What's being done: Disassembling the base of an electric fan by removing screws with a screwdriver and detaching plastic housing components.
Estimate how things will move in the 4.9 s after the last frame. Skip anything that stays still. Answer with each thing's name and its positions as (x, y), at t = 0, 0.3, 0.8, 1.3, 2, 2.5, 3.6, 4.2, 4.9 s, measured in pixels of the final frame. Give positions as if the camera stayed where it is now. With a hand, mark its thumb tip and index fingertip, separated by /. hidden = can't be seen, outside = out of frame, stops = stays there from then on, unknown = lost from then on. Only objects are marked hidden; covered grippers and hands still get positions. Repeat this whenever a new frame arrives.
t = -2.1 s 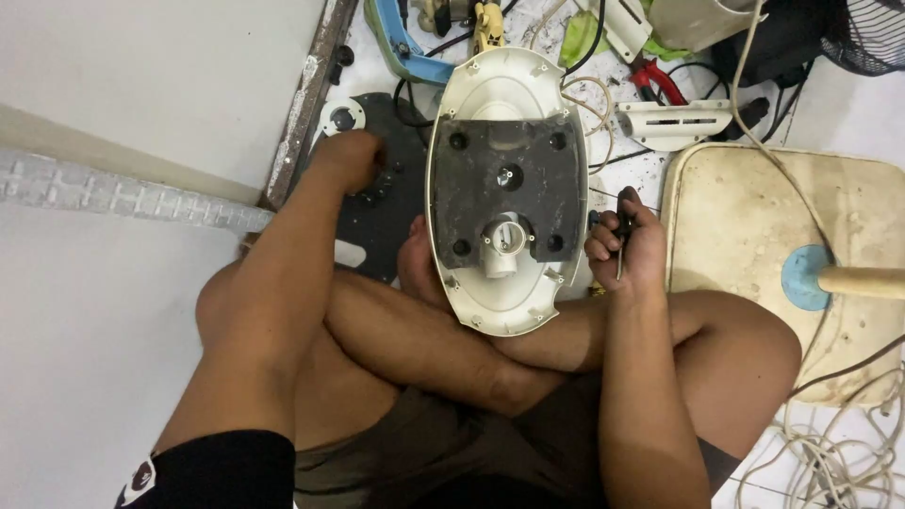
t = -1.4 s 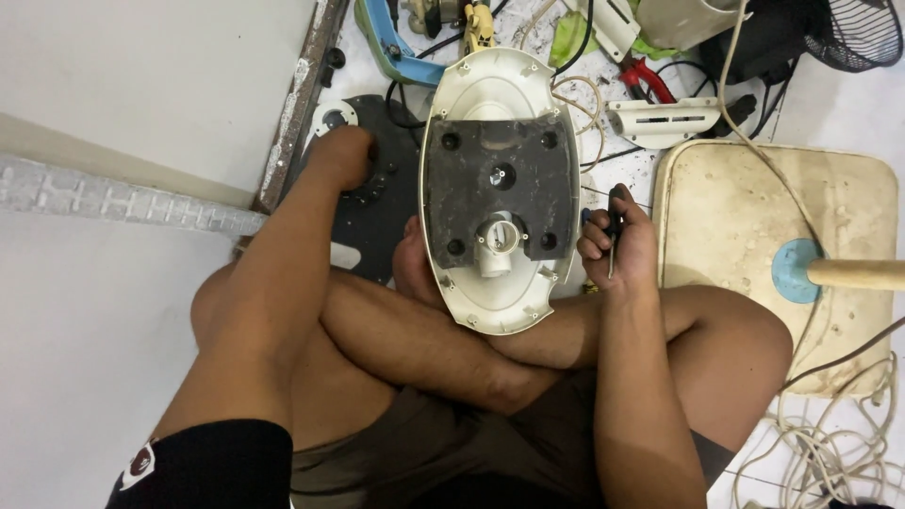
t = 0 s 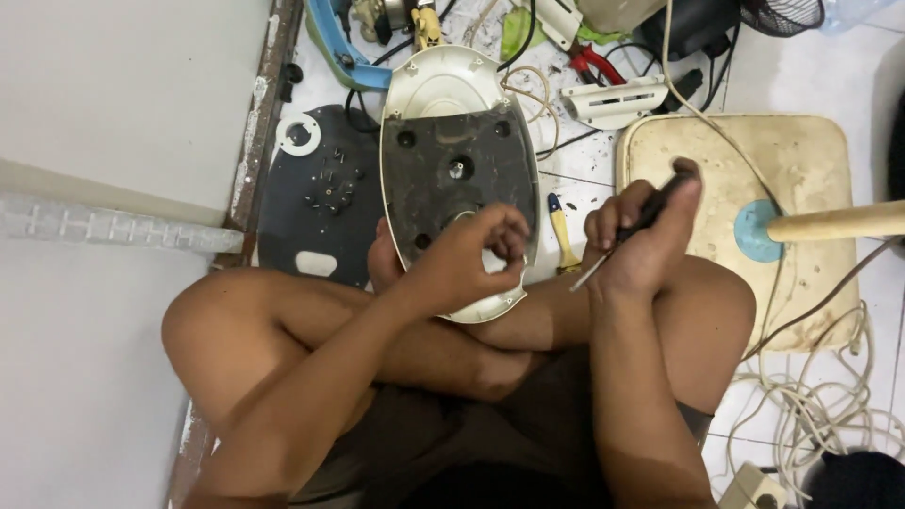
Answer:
black-handled screwdriver: (636, 226) (617, 236) (612, 234) (550, 216) (559, 213) (556, 215) (461, 234) (443, 240) (443, 239)
small metal screw: hidden (537, 283) (531, 285) (475, 246) (479, 228) (475, 223) hidden hidden hidden
left hand: (523, 271)/(523, 233) (534, 289)/(531, 252) (526, 295)/(529, 258) (482, 253)/(495, 218) (465, 241)/(471, 234) (467, 239)/(476, 196) (417, 234)/(438, 208) (421, 235)/(439, 214) (412, 233)/(437, 208)
right hand: (699, 191)/(680, 164) (693, 208)/(675, 182) (680, 208)/(668, 182) (605, 191)/(608, 181) (620, 189)/(630, 181) (611, 199)/(623, 195) (465, 249)/(464, 222) (455, 259)/(444, 238) (451, 254)/(454, 239)

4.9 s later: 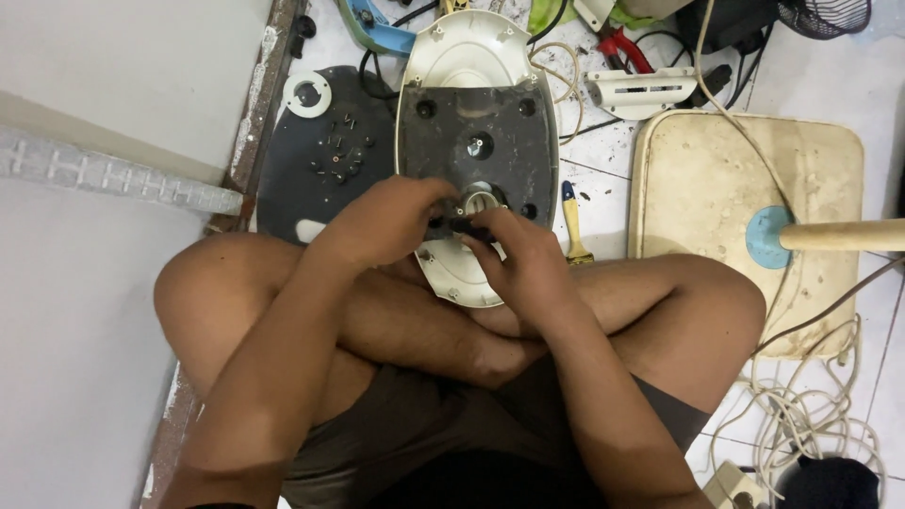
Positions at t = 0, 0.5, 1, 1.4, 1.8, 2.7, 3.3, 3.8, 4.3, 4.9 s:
black-handled screwdriver: (461, 225) (467, 214) (463, 218) (462, 216) (458, 205) (446, 210) stops
left hand: (426, 215)/(454, 191) (453, 228)/(471, 215) (457, 235)/(472, 212) (455, 235)/(470, 218) (452, 218)/(458, 213) (452, 228)/(455, 218) (449, 215)/(461, 216) (448, 219)/(453, 215) (448, 230)/(445, 218) (452, 223)/(457, 217)
right hand: (468, 241)/(473, 226) (467, 234)/(469, 193) (442, 230)/(479, 223) (453, 236)/(470, 222) (460, 229)/(466, 172) (456, 228)/(458, 211) (482, 220)/(471, 206) (464, 229)/(456, 214) (440, 223)/(475, 207) (454, 223)/(455, 202)

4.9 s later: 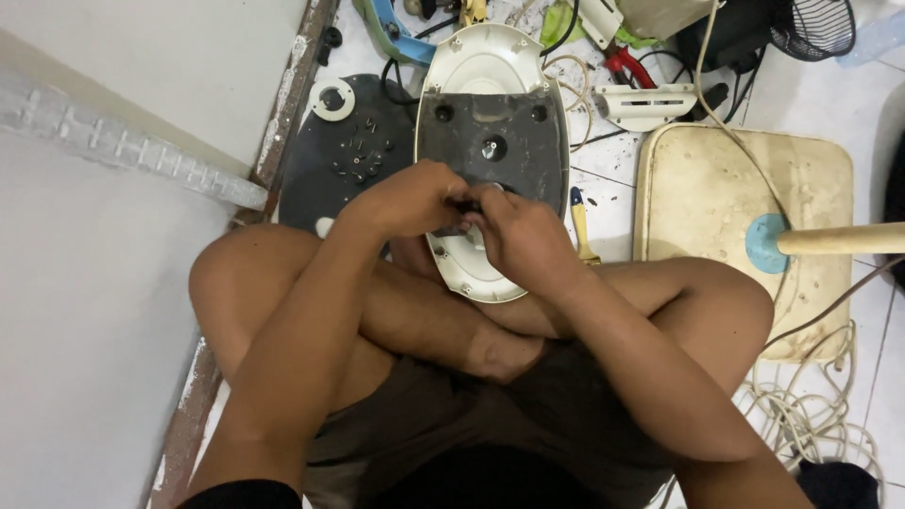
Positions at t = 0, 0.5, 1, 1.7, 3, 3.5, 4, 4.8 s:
black-handled screwdriver: (468, 206) (493, 227) (488, 221) (541, 173) (515, 177) (517, 177) (621, 211) (596, 232)
small metal screw: hidden hidden hidden hidden (474, 115) (476, 115) (575, 170) (543, 215)
left hand: (465, 221)/(469, 216) (375, 100)/(382, 66) (348, 124)/(349, 120) (339, 134)/(338, 135) (463, 108)/(471, 106) (468, 105)/(471, 107) (571, 158)/(570, 167) (546, 207)/(556, 205)
right hand: (470, 219)/(471, 199) (479, 232)/(487, 222) (482, 240)/(465, 214) (557, 190)/(546, 164) (516, 204)/(497, 212) (514, 201)/(502, 160) (605, 217)/(607, 193) (593, 245)/(598, 233)

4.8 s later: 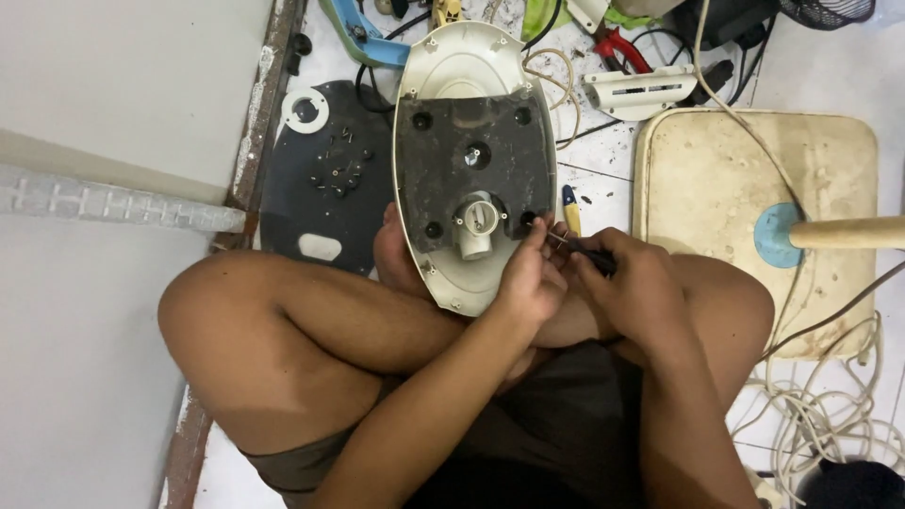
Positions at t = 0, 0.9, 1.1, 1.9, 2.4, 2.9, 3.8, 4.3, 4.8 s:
black-handled screwdriver: (583, 250) (568, 231) (574, 234) (589, 249) (582, 249) (574, 243) (568, 229) stops
left hand: (536, 218)/(547, 215) (545, 225)/(550, 225) (547, 230)/(552, 232) (566, 236)/(569, 243) (557, 236)/(569, 240) (550, 231)/(557, 239) (558, 224)/(562, 240) (550, 214)/(559, 235) (545, 219)/(560, 219)
right hand: (579, 265)/(586, 252) (562, 239)/(568, 230) (567, 242)/(572, 230) (580, 261)/(589, 248) (572, 256)/(581, 242) (565, 250)/(573, 241) (576, 220)/(602, 237) (579, 240)/(581, 197) (561, 228)/(594, 225)

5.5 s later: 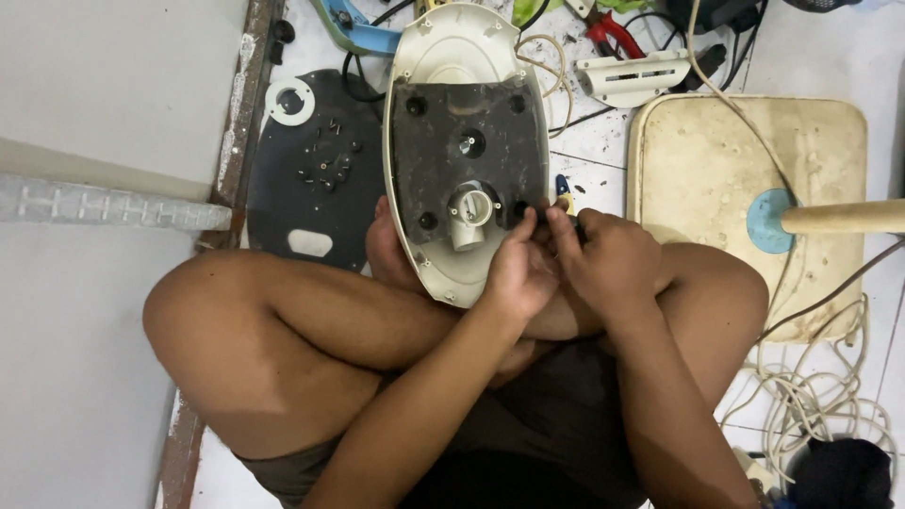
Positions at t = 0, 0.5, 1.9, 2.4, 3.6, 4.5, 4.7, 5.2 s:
black-handled screwdriver: (560, 221) (558, 221) (556, 213) (556, 216) (561, 229) (596, 195) (651, 181) (583, 151)
white oval fan base with dark weight plate: (467, 156) (467, 156) (467, 156) (467, 156) (467, 156) (467, 156) (467, 156) (490, 146)
blue curved plastic handle: (344, 20) (344, 20) (344, 20) (344, 20) (344, 20) (344, 20) (344, 20) outside
left hand: (529, 206)/(555, 202) (520, 203)/(541, 215) (524, 201)/(539, 213) (531, 207)/(545, 205) (530, 199)/(542, 214) (400, 149)/(402, 184) (313, 29)/(315, 42) outside
right hand: (558, 215)/(582, 243) (545, 225)/(570, 216) (550, 217)/(561, 207) (549, 225)/(566, 196) (541, 221)/(564, 239) (567, 184)/(560, 178) (637, 159)/(624, 161) (574, 141)/(560, 159)

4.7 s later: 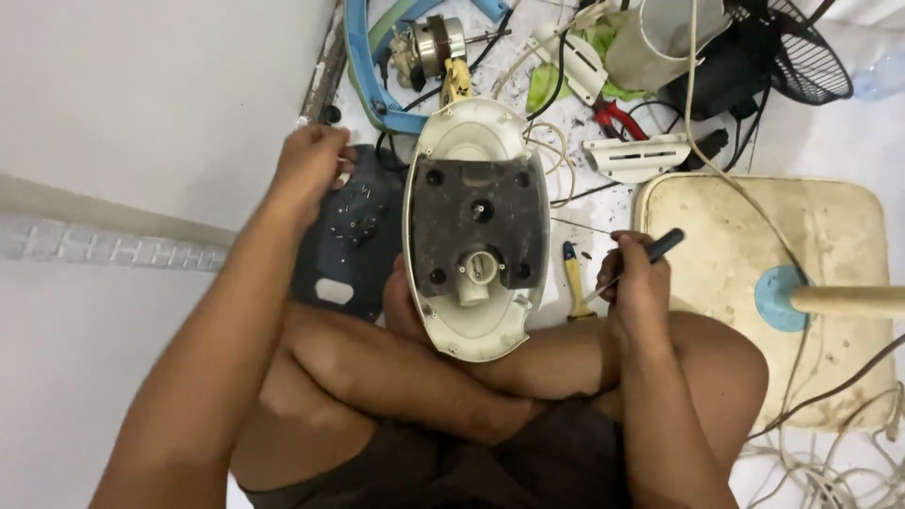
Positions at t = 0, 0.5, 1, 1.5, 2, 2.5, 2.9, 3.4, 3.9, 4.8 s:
black-handled screwdriver: (643, 259) (584, 227) (581, 234) (578, 240) (583, 238) (584, 237) (583, 235) (580, 235) (626, 179) (371, 87)
white oval fan base with dark weight plate: (477, 229) (494, 224) (493, 226) (491, 232) (495, 233) (496, 232) (497, 230) (493, 229) (484, 231) (471, 222)
blue curved plastic handle: (358, 42) outside outside (323, 130) (369, 271) (405, 270) (429, 281) (414, 260) (354, 216) (366, 188)
blue and green curved plastic handle: (389, 20) (389, 20) (389, 20) (389, 20) (389, 20) (389, 20) (389, 20) (389, 20) (389, 20) outside
left hand: (345, 131)/(347, 140) (389, 74)/(378, 92) (333, 38)/(353, 52) (349, 204)/(361, 204) (380, 290)/(382, 274) (421, 289)/(402, 265) (440, 242)/(418, 231) (443, 228)/(425, 226) (443, 223)/(422, 233) (455, 212)/(441, 232)
right hand: (628, 238)/(617, 240) (573, 219)/(563, 234) (551, 222)/(555, 241) (559, 232)/(557, 255) (563, 233)/(557, 250) (567, 232)/(562, 249) (565, 231)/(561, 249) (564, 228)/(559, 250) (605, 165)/(602, 170) (374, 106)/(396, 83)

